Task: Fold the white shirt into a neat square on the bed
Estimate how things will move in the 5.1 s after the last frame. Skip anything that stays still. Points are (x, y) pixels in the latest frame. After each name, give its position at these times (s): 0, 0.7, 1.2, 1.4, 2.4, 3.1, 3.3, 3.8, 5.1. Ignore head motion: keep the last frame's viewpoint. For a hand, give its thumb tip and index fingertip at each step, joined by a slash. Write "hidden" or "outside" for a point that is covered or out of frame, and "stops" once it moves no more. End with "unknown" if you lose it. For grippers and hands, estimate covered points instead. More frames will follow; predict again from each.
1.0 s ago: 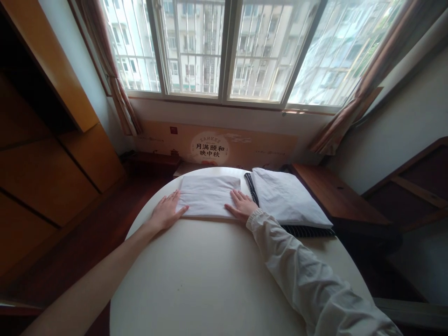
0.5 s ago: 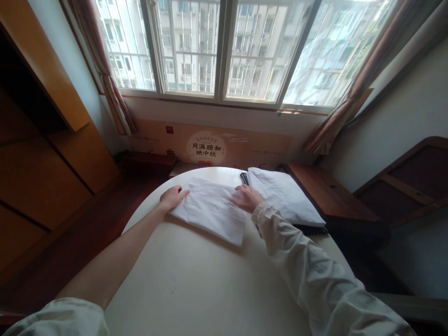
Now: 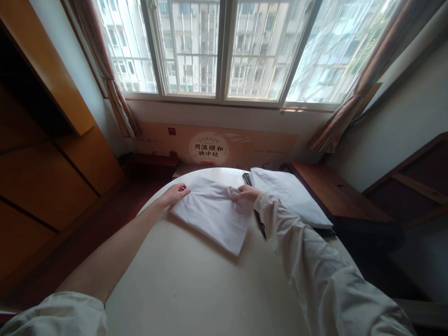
folded white shirt: (211, 211) (214, 187) (216, 202) (217, 201) (214, 200) (216, 202) (217, 204) (220, 203) (220, 201)
left hand: (192, 191)/(187, 193) (186, 191)/(186, 191) (199, 208)/(195, 197) (213, 221)/(211, 201) (195, 204)/(202, 204) (195, 201)/(191, 201) (199, 202)/(194, 207) (204, 195)/(201, 203) (207, 200)/(199, 201)
right hand: (231, 201)/(234, 198) (246, 200)/(238, 200) (241, 223)/(235, 220) (240, 219)/(236, 214) (231, 248)/(217, 228) (236, 219)/(235, 222) (239, 214)/(240, 213) (239, 200)/(242, 204) (234, 209)/(245, 208)

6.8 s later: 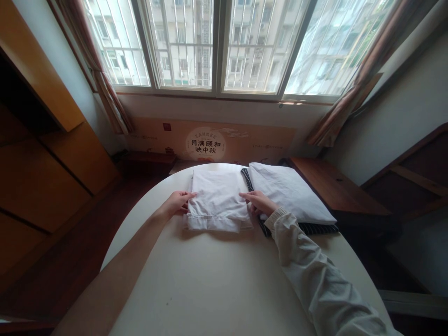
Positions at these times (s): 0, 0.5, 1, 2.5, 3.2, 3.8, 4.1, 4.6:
left hand: (200, 193)/(195, 199) (204, 183)/(197, 187) (203, 184)/(195, 185) (212, 203)/(212, 189) (202, 223)/(204, 210) (191, 224)/(209, 214) (196, 221)/(203, 220) (197, 210)/(188, 220)
right hand: (237, 194)/(243, 201) (232, 189)/(237, 190) (230, 191)/(239, 191) (219, 211)/(219, 193) (226, 230)/(228, 217) (243, 222)/(242, 226) (241, 223)/(239, 220) (237, 225)/(235, 219)

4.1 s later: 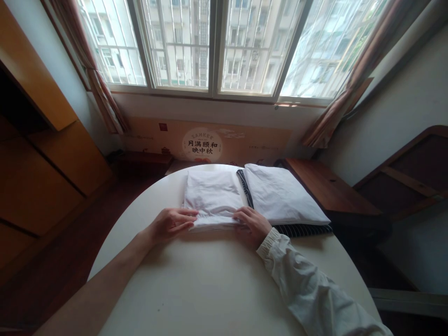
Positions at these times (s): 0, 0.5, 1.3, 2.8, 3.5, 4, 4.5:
folded white shirt: (211, 197) (211, 199) (210, 201) (205, 206) (211, 156) (209, 207) (208, 209)
left hand: (190, 224)/(199, 222) (192, 212)/(183, 222) (200, 220)/(196, 199) (197, 189)/(187, 191) (184, 160)/(179, 156) (174, 210)/(176, 213) (196, 204)/(186, 206)
right hand: (237, 225)/(234, 222) (232, 227)/(231, 221) (222, 234)/(224, 208) (222, 190)/(224, 187) (238, 158)/(241, 154) (242, 213)/(233, 213) (229, 195)/(233, 197)

